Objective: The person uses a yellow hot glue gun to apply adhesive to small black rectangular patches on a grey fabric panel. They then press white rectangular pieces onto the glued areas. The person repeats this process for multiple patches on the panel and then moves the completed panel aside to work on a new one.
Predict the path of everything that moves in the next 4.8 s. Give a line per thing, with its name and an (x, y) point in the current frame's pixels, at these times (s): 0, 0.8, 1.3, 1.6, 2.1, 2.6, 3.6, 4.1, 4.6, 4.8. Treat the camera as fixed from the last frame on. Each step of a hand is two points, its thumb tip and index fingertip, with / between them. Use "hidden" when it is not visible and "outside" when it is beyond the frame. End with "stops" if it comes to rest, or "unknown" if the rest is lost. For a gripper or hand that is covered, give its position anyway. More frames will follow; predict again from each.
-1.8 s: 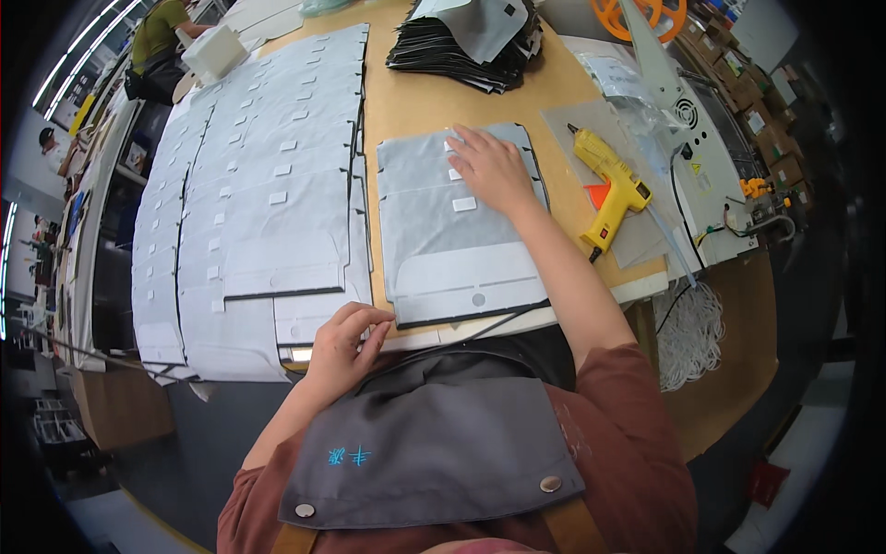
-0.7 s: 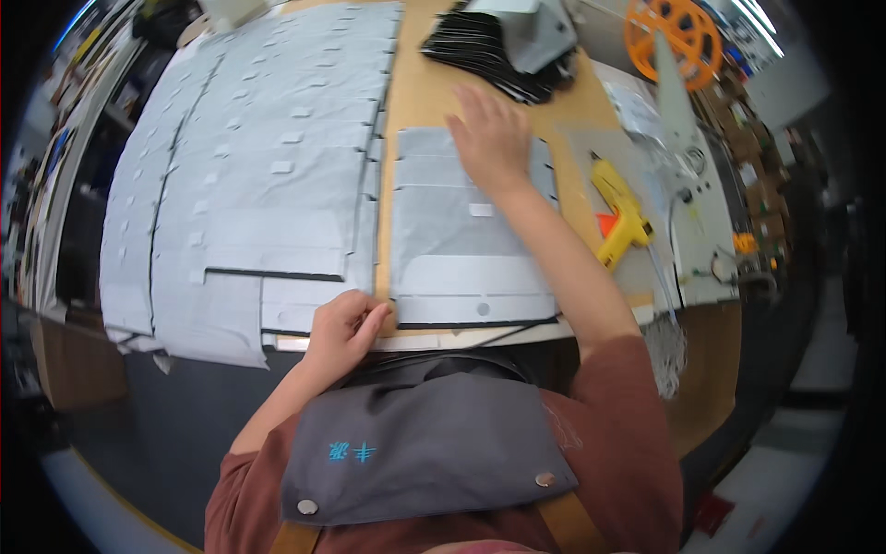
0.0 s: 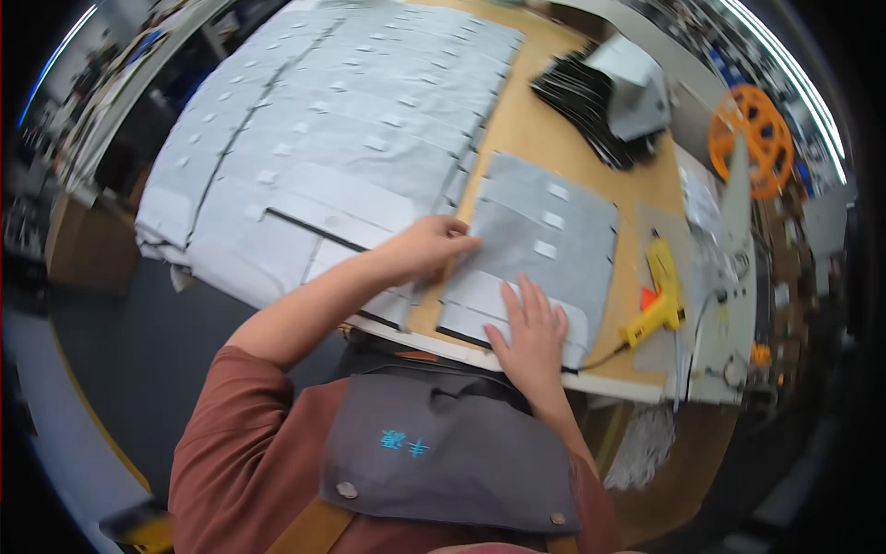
grey fabric panel bundle with white tabs: (533, 260) (532, 252) (399, 49) (365, 41) (354, 39) (355, 26) stops
grey fabric panel with black patch: (634, 83) (634, 83) (634, 83) (634, 83) (634, 83) (634, 83) (427, 228) (513, 195) (509, 260) (507, 262)
left hand: (480, 241)/(466, 236) (487, 224)/(473, 216) (372, 9)/(366, 4) (331, 17)/(331, 10) (310, 26)/(304, 20) (377, 40)/(380, 44) (332, 167)/(379, 194) (443, 140)/(438, 141) (442, 195)/(457, 152) (413, 183)/(425, 155)
right hand: (491, 329)/(510, 286) (495, 333)/(514, 291) (524, 319)/(541, 286) (529, 331)/(544, 297) (523, 333)/(542, 301) (554, 275)/(586, 234) (545, 250)/(516, 235) (595, 278)/(580, 245) (579, 326)/(562, 305) (638, 234)/(632, 202)

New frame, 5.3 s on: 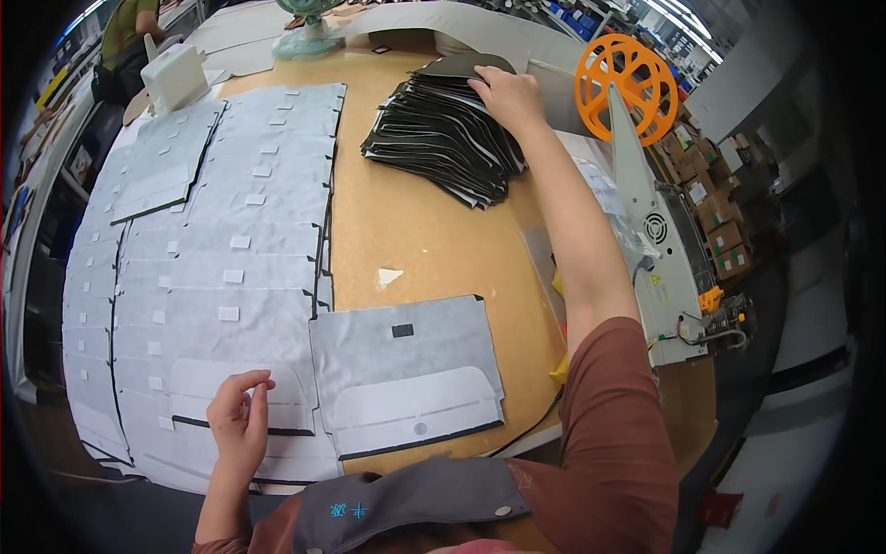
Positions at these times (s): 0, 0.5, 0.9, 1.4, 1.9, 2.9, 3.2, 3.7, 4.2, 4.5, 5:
grey fabric panel with black patch: (468, 65) (454, 69) (455, 67) (476, 75) (469, 73) (456, 70) (453, 72) (469, 60) (460, 53) (482, 27) (468, 288)
left hand: (260, 385)/(265, 374) (273, 385)/(278, 374) (273, 382)/(278, 372) (270, 381)/(275, 372) (272, 381)/(276, 371) (277, 384)/(281, 373) (277, 383)/(282, 373) (278, 383)/(283, 373) (278, 383)/(283, 373) (277, 382)/(281, 370) (280, 405)/(297, 365)
right hand: (472, 82)/(478, 69) (451, 95)/(459, 77) (458, 79)/(463, 83) (514, 67)/(516, 61) (508, 115)/(511, 98) (480, 88)/(482, 80) (476, 95)/(482, 80) (497, 63)/(496, 58) (491, 47)/(494, 42) (521, 0)/outside (527, 161)/(508, 154)

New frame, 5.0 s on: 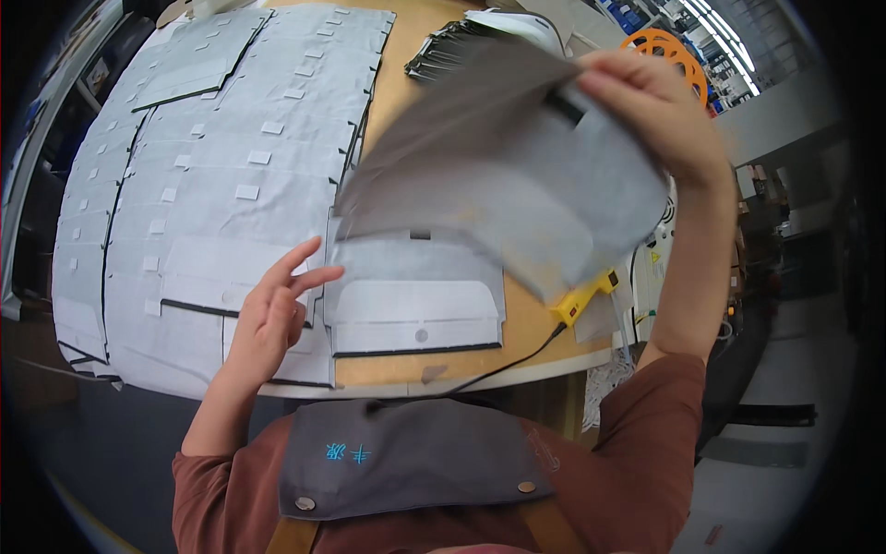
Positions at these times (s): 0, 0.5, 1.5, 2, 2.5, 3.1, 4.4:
grey fabric panel with black patch: (418, 288) (418, 288) (418, 288) (418, 288) (418, 288) (418, 288) (418, 224)
grey fabric panel with black patch: (519, 163) (417, 358) (441, 328) stops
grey fabric panel with black patch: (519, 26) (519, 26) (519, 26) (558, 50) (407, 353) (401, 332) (410, 335)
left hand: (289, 281)/(312, 248) (320, 328)/(313, 290) (331, 319)/(332, 297) (296, 302)/(331, 312) (323, 325)/(328, 354) (321, 339)/(307, 298) (352, 202)/(347, 184)
right hand: (579, 81)/(562, 77) (442, 272)/(447, 266) (517, 113)/(547, 85) (578, 29)/(588, 13) (439, 433)/(422, 406) (468, 292)/(478, 283) (471, 218)/(486, 206)

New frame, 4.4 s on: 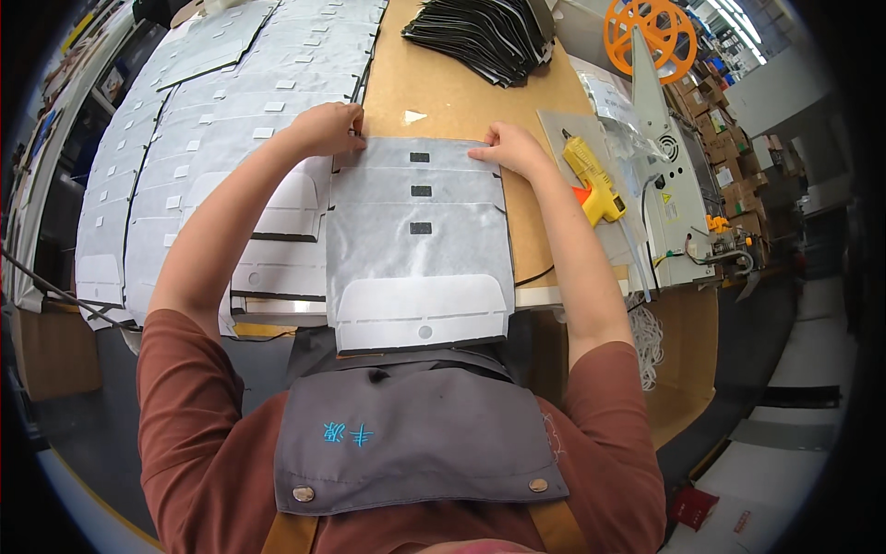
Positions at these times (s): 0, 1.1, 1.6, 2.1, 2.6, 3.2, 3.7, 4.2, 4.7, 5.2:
grey fabric panel with black patch: (419, 157) (420, 151) (447, 118) stops
grey fabric panel with black patch: (421, 190) (425, 183) (448, 144) (440, 148) stops
grey fabric panel with black patch: (421, 276) (420, 270) (442, 225) (439, 209) stops
yellow hot glue gun: (595, 183) (595, 183) (595, 183) (595, 183) (591, 186) (651, 187) (792, 215) (757, 173) (542, 202) (533, 208)
left hand: (359, 144)/(354, 130) (351, 157)/(340, 151) (378, 122)/(367, 106) (387, 181)/(398, 160) (522, 218)/(542, 206) (550, 231)/(562, 220) (471, 335)/(460, 351) (303, 366)/(319, 356) (391, 245)/(402, 226) (394, 243)/(405, 206)
right hand: (473, 157)/(487, 147) (489, 214)/(507, 158) (508, 173)/(526, 135) (490, 195)/(507, 158) (563, 206)/(590, 224) (627, 212)/(633, 207) (781, 251)/(778, 205) (762, 231)/(735, 172) (543, 251)/(528, 214) (536, 258)/(524, 217)

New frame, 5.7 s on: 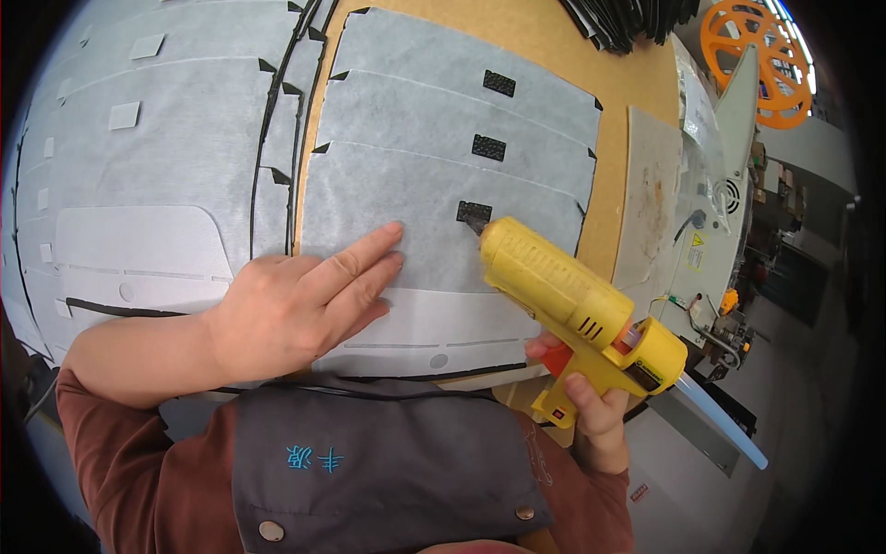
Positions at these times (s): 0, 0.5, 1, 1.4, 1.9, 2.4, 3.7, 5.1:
right hand: (563, 386)/(569, 313) (564, 383)/(569, 314) (566, 376)/(567, 309) (568, 364)/(561, 303) (576, 366)/(573, 304) (579, 368)/(564, 317) (573, 372)/(568, 314) (568, 365)/(571, 305)

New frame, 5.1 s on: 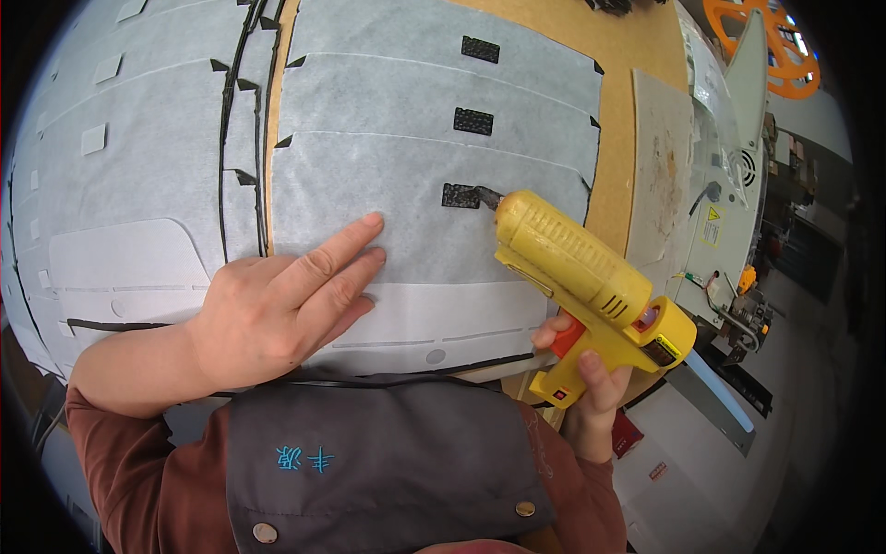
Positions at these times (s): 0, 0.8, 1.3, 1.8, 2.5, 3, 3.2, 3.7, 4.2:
yellow hot glue gun: (598, 291) (580, 293) (600, 290) (595, 302) (598, 300) (595, 303) (587, 291) (585, 286) (588, 301)
right hand: (576, 357)/(579, 290) (565, 364)/(564, 293) (581, 354)/(580, 289) (574, 367)/(574, 302) (580, 363)/(580, 298) (583, 364)/(569, 307) (580, 358)/(570, 296) (571, 357)/(570, 288) (574, 368)/(573, 303)

